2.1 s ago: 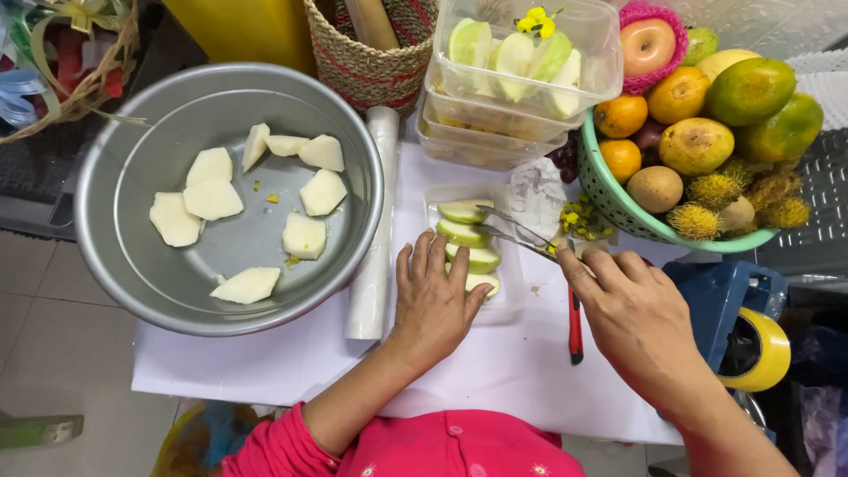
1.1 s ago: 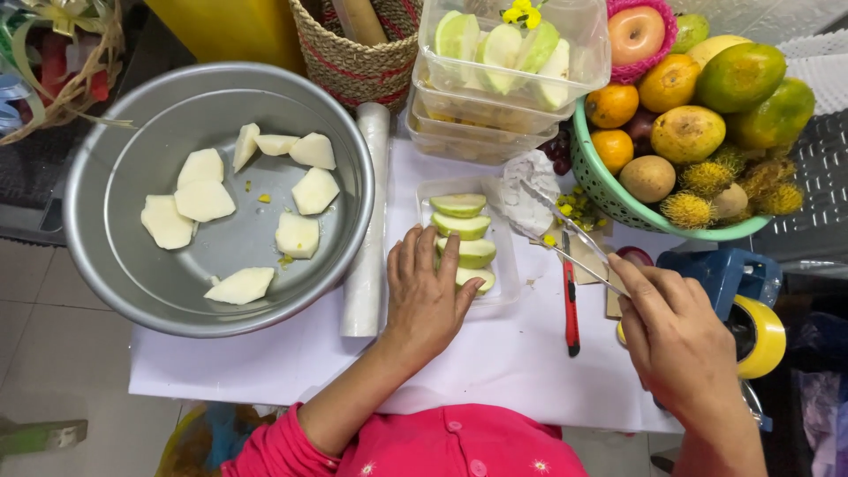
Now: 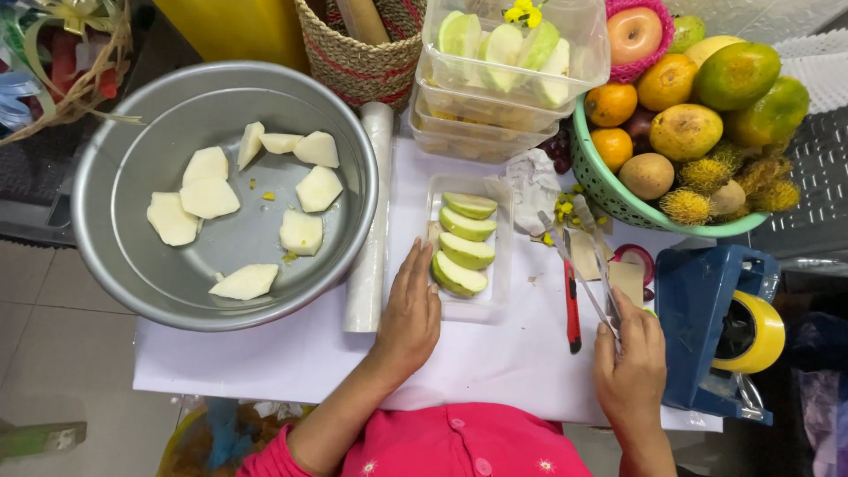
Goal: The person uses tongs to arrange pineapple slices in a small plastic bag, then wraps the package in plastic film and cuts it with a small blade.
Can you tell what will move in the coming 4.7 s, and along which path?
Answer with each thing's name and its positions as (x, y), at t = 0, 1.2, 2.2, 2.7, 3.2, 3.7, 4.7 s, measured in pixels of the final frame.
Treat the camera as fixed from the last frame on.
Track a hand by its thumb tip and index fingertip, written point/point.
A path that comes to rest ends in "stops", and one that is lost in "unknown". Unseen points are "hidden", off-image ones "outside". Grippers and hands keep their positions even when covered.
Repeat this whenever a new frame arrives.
metal tongs: (592, 272) (621, 282) stops
small clear plastic tray: (468, 246) (467, 246) (471, 283) (471, 283) (471, 284) (468, 247) (469, 247)
left hand: (429, 289)/(430, 246) (437, 289)/(427, 246) (435, 292)/(428, 244) (435, 293)/(426, 244) (436, 291)/(432, 244) (445, 278)/(430, 244) (447, 273)/(431, 240)
right hand: (610, 328)/(616, 292) (606, 319)/(619, 298) (437, 229)/(436, 222) (439, 220)/(439, 221) (447, 219)/(443, 212) (489, 274)/(493, 245) (490, 268)/(484, 242)

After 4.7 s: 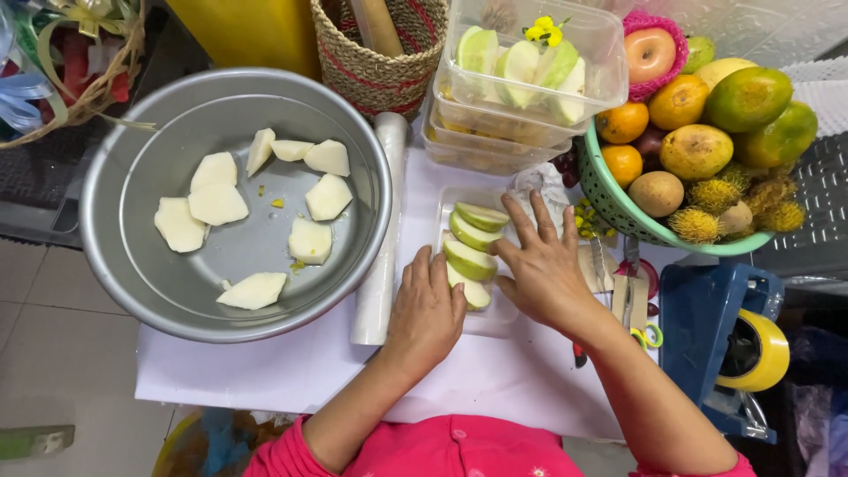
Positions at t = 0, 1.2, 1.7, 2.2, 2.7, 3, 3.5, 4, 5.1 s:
left hand: (458, 287)/(443, 253) (460, 283)/(442, 234) (461, 285)/(444, 237) (468, 258)/(444, 227) (464, 257)/(446, 223) (463, 265)/(450, 233) (468, 272)/(454, 236) (464, 258)/(449, 225) (469, 264)/(460, 235)
right hand: (499, 281)/(494, 255) (510, 228)/(516, 221) (506, 230)/(512, 222) (496, 245)/(501, 236) (496, 241)/(503, 227) (497, 242)/(507, 235) (493, 245)/(501, 241) (487, 248)/(500, 245) (486, 254)/(492, 245)

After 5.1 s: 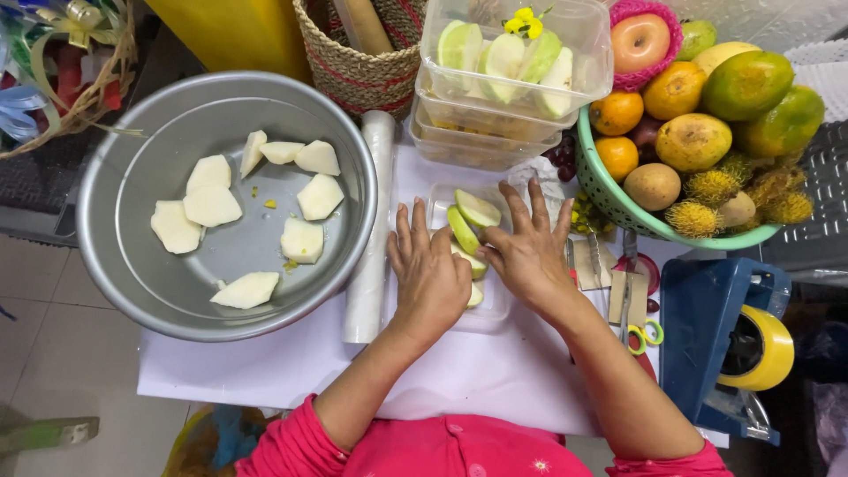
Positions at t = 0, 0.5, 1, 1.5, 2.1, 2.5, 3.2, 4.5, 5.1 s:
metal tongs: (627, 294) (627, 294) (627, 294) (627, 294) (627, 294) (627, 294) (627, 294) (627, 294) (631, 314)
green fruit wedge: (477, 208) (477, 208) (467, 215) (461, 215) (458, 216) (465, 219) stops
green fruit wedge: (473, 294) (473, 294) (466, 292) (464, 291) (464, 291) (464, 290) (457, 289) stops
crumpled white tissue: (534, 179) (534, 179) (534, 179) (534, 179) (534, 179) (534, 179) (534, 179) (506, 384) (482, 380)
left hand: (456, 262)/(449, 233) (456, 286)/(440, 240) (461, 292)/(441, 244) (463, 305)/(442, 265) (461, 306)/(440, 267) (461, 305)/(442, 265) (479, 365)/(474, 326) (492, 361)/(504, 350) (474, 367)/(475, 359)
right hand: (477, 252)/(484, 242) (482, 253)/(484, 243) (488, 233)/(490, 210) (483, 230)/(482, 219) (479, 232)/(479, 218) (487, 232)/(486, 211) (577, 275)/(575, 251) (525, 371)/(545, 342) (609, 354)/(641, 314)

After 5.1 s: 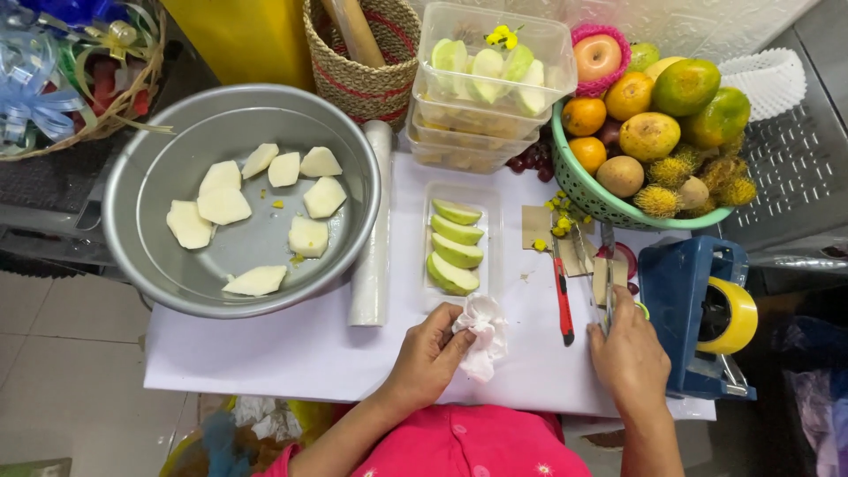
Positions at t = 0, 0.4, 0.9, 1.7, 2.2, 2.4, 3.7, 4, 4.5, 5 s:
metal tongs: (610, 285) (620, 275) (322, 228) (294, 226) stops
crumpled white tissue: (481, 335) (463, 346) (460, 359) (476, 366) (602, 263) (607, 263) (634, 258) stops
large round metal basin: (242, 200) (242, 200) (242, 200) (242, 200) (242, 200) (243, 203) (219, 217) stops
roll of plastic film: (374, 231) (374, 231) (374, 231) (374, 231) (374, 231) (374, 231) (374, 231) (374, 231) (376, 229) (430, 255)
left hand: (472, 334)/(473, 328) (448, 338)/(471, 329) (446, 341)/(455, 342) (465, 349)/(465, 341) (178, 324)/(120, 329) (179, 291)/(152, 266) (244, 366)/(239, 346) (389, 315)/(334, 273) (374, 315)/(348, 273) (415, 365)/(384, 309)
right hand: (594, 326)/(619, 288) (657, 333)/(667, 293) (382, 261)/(369, 226) (501, 331)/(482, 332) (626, 257)/(626, 248) (620, 258)/(624, 241) (525, 255)/(523, 237) (492, 266)/(487, 247) (442, 279)/(431, 250) (470, 229)/(464, 212)

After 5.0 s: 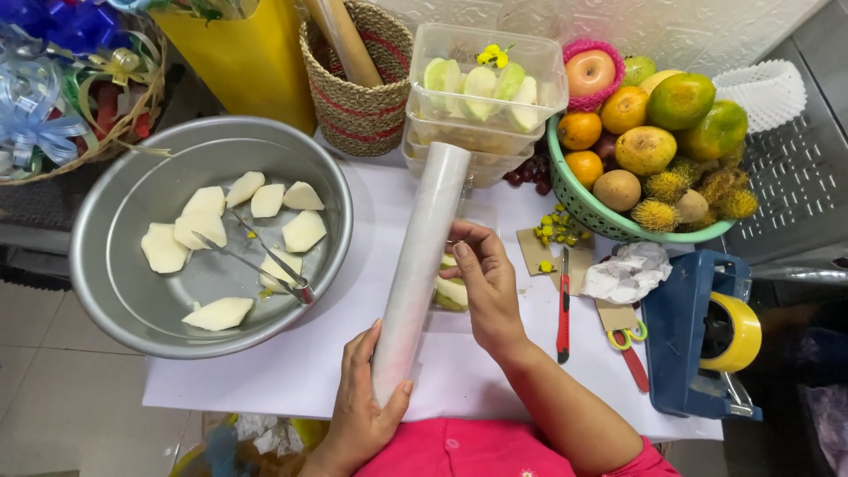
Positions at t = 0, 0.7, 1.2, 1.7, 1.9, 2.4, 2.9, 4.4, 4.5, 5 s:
roll of plastic film: (420, 272) (429, 283) (425, 295) (425, 286) (420, 284) (411, 282) (407, 271) (432, 283) (440, 286) (431, 297)
left hand: (406, 382)/(375, 326) (408, 378)/(376, 315) (437, 391)/(427, 327) (431, 387)/(423, 328) (431, 383)/(415, 323) (422, 377)/(416, 322) (414, 364)/(416, 314) (437, 361)/(407, 296) (443, 366)/(414, 297) (407, 333)/(412, 291)
right hand: (459, 246)/(453, 229) (478, 248)/(478, 257) (476, 256)/(467, 257) (466, 277)/(464, 287) (459, 288)/(448, 290) (438, 306)/(438, 314) (431, 328)/(436, 329) (514, 293)/(512, 306) (520, 275)/(504, 264) (487, 262)/(479, 272)

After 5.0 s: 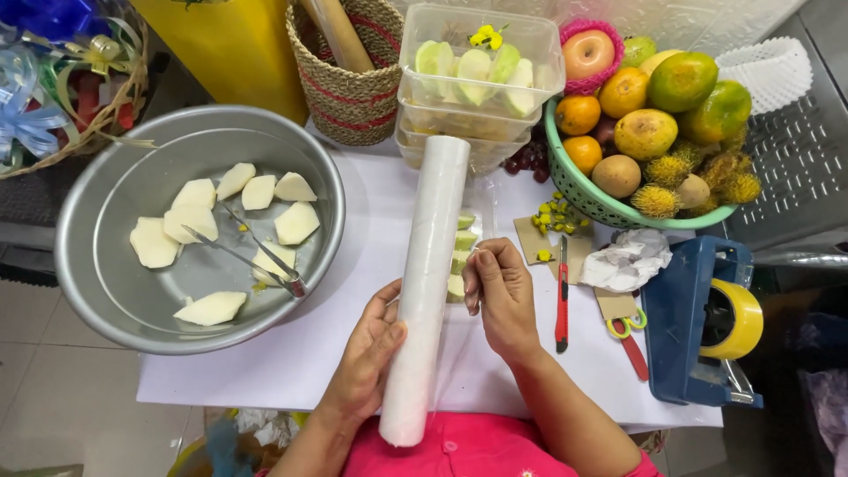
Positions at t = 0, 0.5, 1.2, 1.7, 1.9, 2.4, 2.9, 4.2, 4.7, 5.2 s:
small clear plastic tray: (469, 252) (469, 252) (469, 252) (469, 252) (469, 252) (452, 262) (452, 254) stops
roll of plastic film: (425, 289) (413, 281) (399, 277) (387, 269) (387, 269) (387, 287) (385, 276) (376, 276) stops
left hand: (402, 326)/(407, 283) (415, 323)/(416, 289) (400, 311)/(403, 281) (389, 289)/(390, 270) (389, 287)/(388, 270) (389, 299)/(396, 280) (397, 295)/(390, 272) (386, 290)/(367, 249) (388, 288)/(386, 265) (494, 284)/(505, 244)
right hand: (483, 252)/(475, 262) (500, 248)/(487, 256) (523, 243)/(510, 246) (525, 236)/(517, 219) (519, 238)/(508, 224) (512, 257)/(499, 249) (526, 243)/(514, 229) (508, 255)/(514, 248) (503, 255)/(512, 256) (509, 253)/(509, 245)

